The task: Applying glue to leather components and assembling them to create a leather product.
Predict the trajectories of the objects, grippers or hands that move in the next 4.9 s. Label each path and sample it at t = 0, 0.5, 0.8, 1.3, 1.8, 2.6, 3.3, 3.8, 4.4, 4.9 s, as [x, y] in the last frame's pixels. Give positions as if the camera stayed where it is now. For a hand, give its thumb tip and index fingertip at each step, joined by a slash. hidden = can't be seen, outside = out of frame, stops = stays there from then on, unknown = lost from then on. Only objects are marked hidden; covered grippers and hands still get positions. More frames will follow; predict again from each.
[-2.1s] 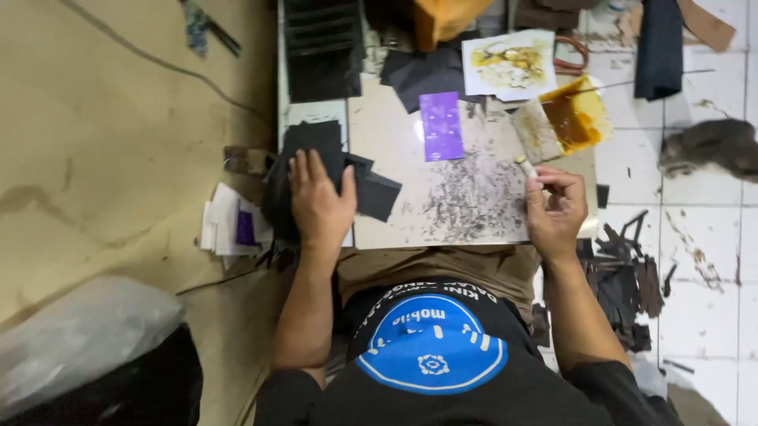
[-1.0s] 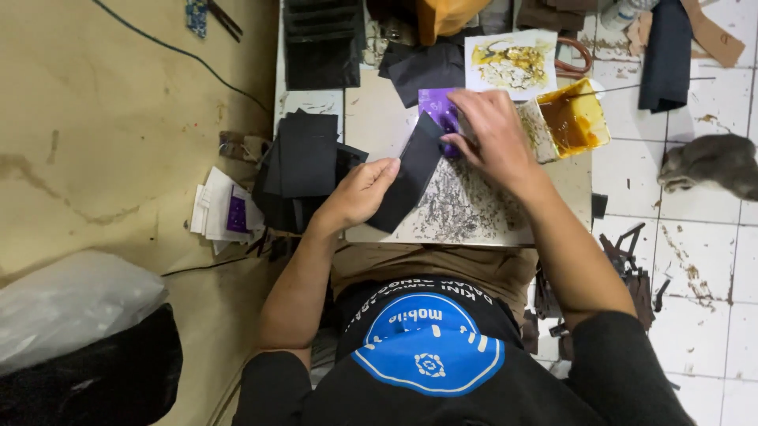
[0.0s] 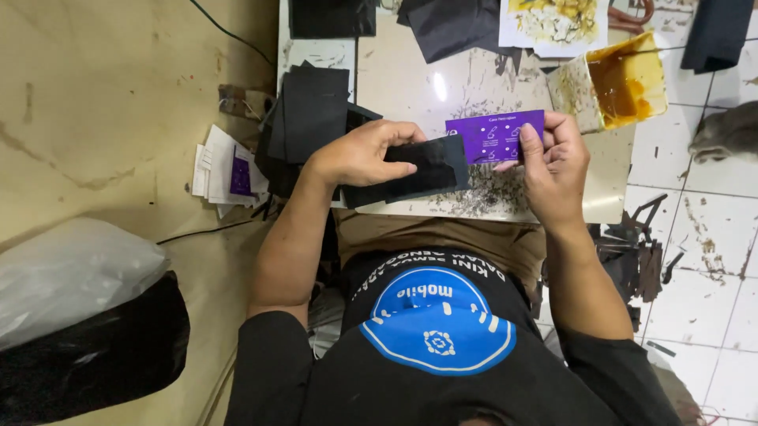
purple printed card: [495, 137] [494, 141] [487, 151] [484, 165] stops
white glue applicator stick: hidden [568, 149] [568, 149] [568, 149] [568, 149] [568, 149] [568, 149] [568, 149] [605, 153] [659, 69]
black leather card-slot panel: [410, 172] [413, 173] [408, 174] [404, 173] [403, 176] [408, 179] [416, 178] [421, 170] [429, 170] [429, 170]
left hand: [418, 169]/[425, 157] [433, 163]/[430, 152] [430, 156]/[431, 150] [430, 155]/[434, 146] [430, 157]/[437, 146] [433, 165]/[445, 149] [443, 195]/[456, 146] [452, 197]/[455, 136] [458, 198]/[455, 142] [460, 198]/[456, 141]
right hand: [528, 127]/[527, 119] [523, 130]/[522, 126] [515, 137]/[515, 131] [511, 152]/[510, 145] [509, 158]/[508, 149] [509, 156]/[509, 147] [515, 154]/[513, 145] [528, 161]/[536, 143] [597, 169]/[602, 151] [648, 76]/[647, 49]

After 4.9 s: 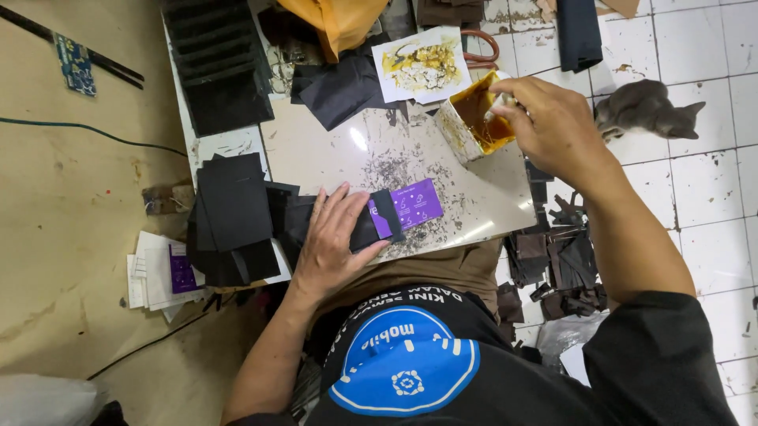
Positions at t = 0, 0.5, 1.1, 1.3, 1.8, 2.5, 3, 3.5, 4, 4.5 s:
white glue applicator stick: [497, 106] [487, 107] [512, 167] [488, 200] [385, 182] [396, 214] [393, 194] [380, 194] [385, 193] [381, 208]
right hand: [499, 110]/[491, 89] [489, 105]/[481, 90] [523, 157]/[513, 141] [522, 192]/[509, 175] [389, 176]/[384, 172] [400, 212]/[395, 206] [403, 189]/[397, 185] [383, 190]/[378, 186] [393, 190]/[386, 186] [387, 207]/[375, 201]

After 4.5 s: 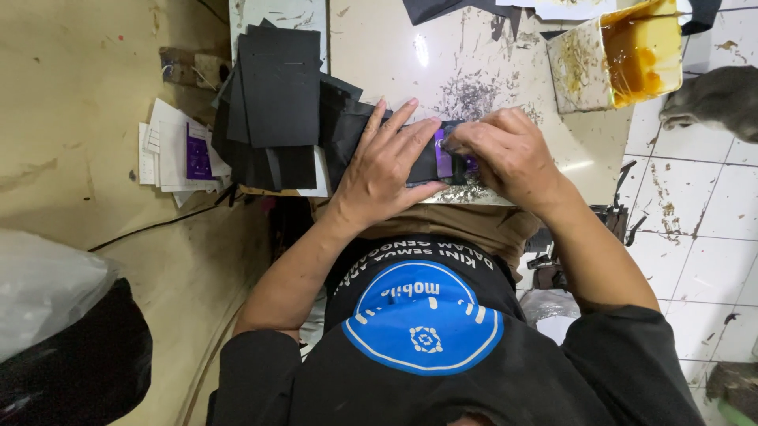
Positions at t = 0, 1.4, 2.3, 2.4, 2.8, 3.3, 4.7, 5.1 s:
purple printed card: [469, 159] [469, 159] [469, 159] [469, 159] [469, 159] [483, 146] [444, 85] [444, 85]
white glue applicator stick: [456, 143] [466, 160] [486, 174] [479, 169] [550, 154] [590, 138] [578, 174] [489, 133]
black leather card-slot panel: [413, 154] [413, 154] [413, 154] [413, 154] [414, 155] [431, 166] [447, 159] [447, 159]
left hand: [447, 186]/[441, 124] [446, 185]/[440, 124] [448, 186]/[441, 126] [448, 186]/[440, 124] [444, 193]/[441, 120] [451, 179]/[440, 155] [414, 136]/[411, 89] [415, 139]/[417, 86]
right hand: [463, 144]/[451, 134] [468, 163]/[465, 149] [494, 175]/[490, 167] [487, 173]/[481, 164] [554, 160]/[563, 150] [591, 147]/[609, 145] [597, 177]/[591, 160] [499, 131]/[493, 125]

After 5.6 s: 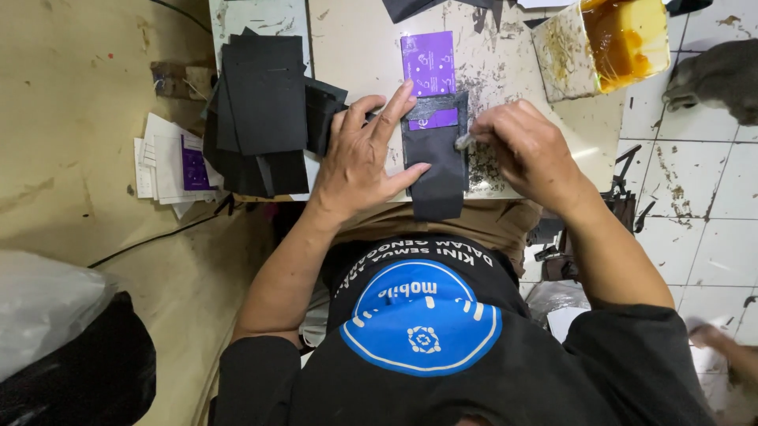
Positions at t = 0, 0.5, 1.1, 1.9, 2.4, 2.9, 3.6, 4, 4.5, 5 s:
white glue applicator stick: [471, 140] [486, 188] [429, 141] [423, 190] [538, 146] [544, 122] stops
left hand: [427, 167]/[409, 85] [429, 171]/[407, 85] [397, 126]/[392, 71] [393, 120]/[387, 65] [408, 116]/[400, 57] [422, 201]/[447, 176] [429, 153]/[414, 155] [420, 133]/[408, 145] stops
right hand: [486, 135]/[476, 133] [510, 191]/[494, 190] [438, 141]/[428, 135] [429, 194]/[422, 189] [545, 159]/[561, 156] [547, 137]/[551, 138] [465, 147]/[483, 142] [456, 130]/[457, 120] [455, 128]/[452, 114] [456, 127]/[449, 114]

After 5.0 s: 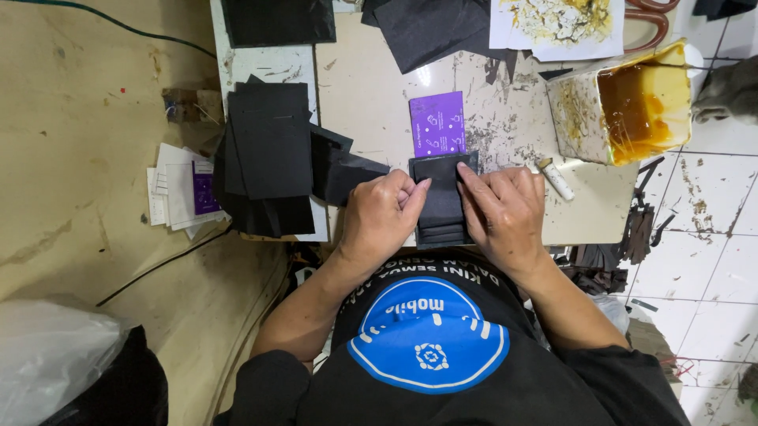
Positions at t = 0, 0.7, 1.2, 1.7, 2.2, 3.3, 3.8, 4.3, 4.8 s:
purple printed card: [438, 134] [438, 134] [438, 134] [438, 134] [438, 134] [438, 134] [438, 134] [478, 154] [468, 138]
black leather card-slot panel: [443, 199] [444, 202] [444, 202] [444, 202] [444, 202] [444, 202] [444, 202] [452, 226] [427, 239]
left hand: [427, 184]/[412, 202] [429, 204]/[425, 170] [402, 190]/[419, 168] [397, 187]/[421, 173] [480, 256]/[471, 174] [356, 251]/[360, 232] [423, 211]/[388, 157] [452, 213]/[448, 169] [438, 242]/[432, 229]
right hand: [466, 183]/[459, 172] [438, 199]/[438, 163] [498, 167]/[513, 132] [407, 208]/[436, 132] [475, 154]/[497, 97] [584, 215]/[531, 118] [518, 203]/[499, 172] [505, 178]/[534, 138] [498, 131]/[504, 126]

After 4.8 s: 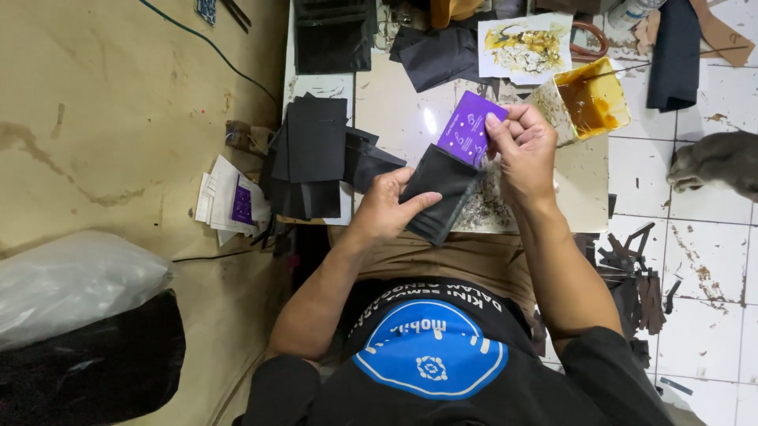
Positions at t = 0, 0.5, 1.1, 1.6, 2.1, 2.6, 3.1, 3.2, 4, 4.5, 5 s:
purple printed card: [468, 135] [464, 127] [454, 102] stops
white glue applicator stick: [544, 175] [544, 175] [544, 175] [544, 175] [544, 175] [537, 165] [572, 169] [626, 132] [568, 96] [604, 106] hidden
black leather card-slot panel: [438, 194] [427, 189] [417, 193] [421, 191] [421, 191] [439, 183] [445, 202] [446, 202] [444, 193] stops
left hand: [447, 195]/[442, 188] [433, 188]/[425, 184] [423, 196]/[413, 188] [365, 162]/[361, 156] [385, 163]/[384, 154] [449, 184]/[428, 156] [456, 191]/[446, 169] [459, 191]/[451, 174] [470, 186]/[457, 158] [458, 193]/[451, 169] [453, 190]/[448, 168]
right hand: [488, 113]/[493, 113] [490, 104]/[493, 103] [477, 110]/[499, 73] [386, 192]/[373, 128] [449, 113]/[428, 65] [529, 162]/[532, 155] [569, 171]/[581, 160] [621, 134]/[636, 121] [576, 95]/[570, 85] [622, 95]/[603, 85] [653, 177]/[633, 161]

